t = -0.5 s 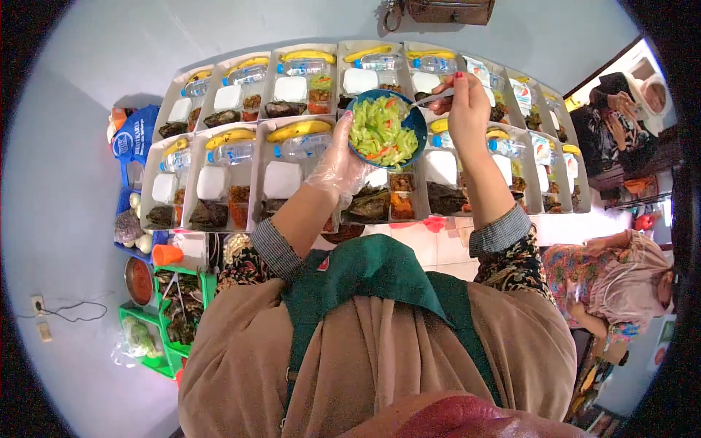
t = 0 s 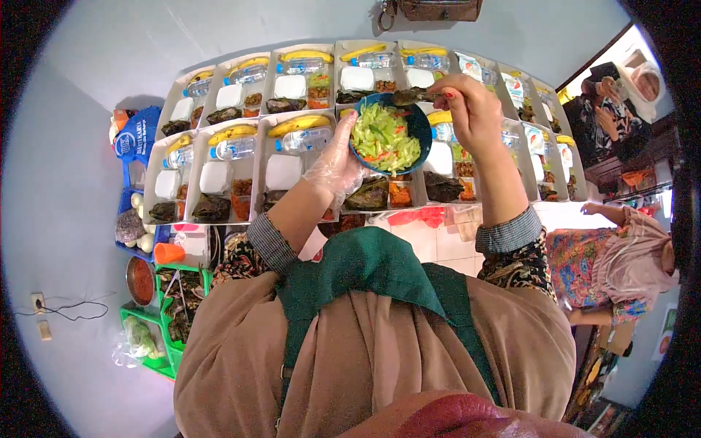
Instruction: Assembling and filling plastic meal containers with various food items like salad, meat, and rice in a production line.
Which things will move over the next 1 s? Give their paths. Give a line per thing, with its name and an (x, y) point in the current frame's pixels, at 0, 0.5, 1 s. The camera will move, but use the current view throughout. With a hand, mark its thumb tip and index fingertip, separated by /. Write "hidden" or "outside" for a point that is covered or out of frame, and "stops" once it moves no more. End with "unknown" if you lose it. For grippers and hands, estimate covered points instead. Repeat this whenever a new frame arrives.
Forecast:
blue bowl of green vegetable salad: (390, 134) (393, 155) (408, 150)
metal spoon: (418, 95) (427, 119) (441, 113)
left hand: (353, 110)/(382, 114) (361, 123)/(387, 135) (380, 118)/(405, 132)
right hand: (445, 85)/(440, 88) (452, 89)/(443, 98) (464, 85)/(454, 93)

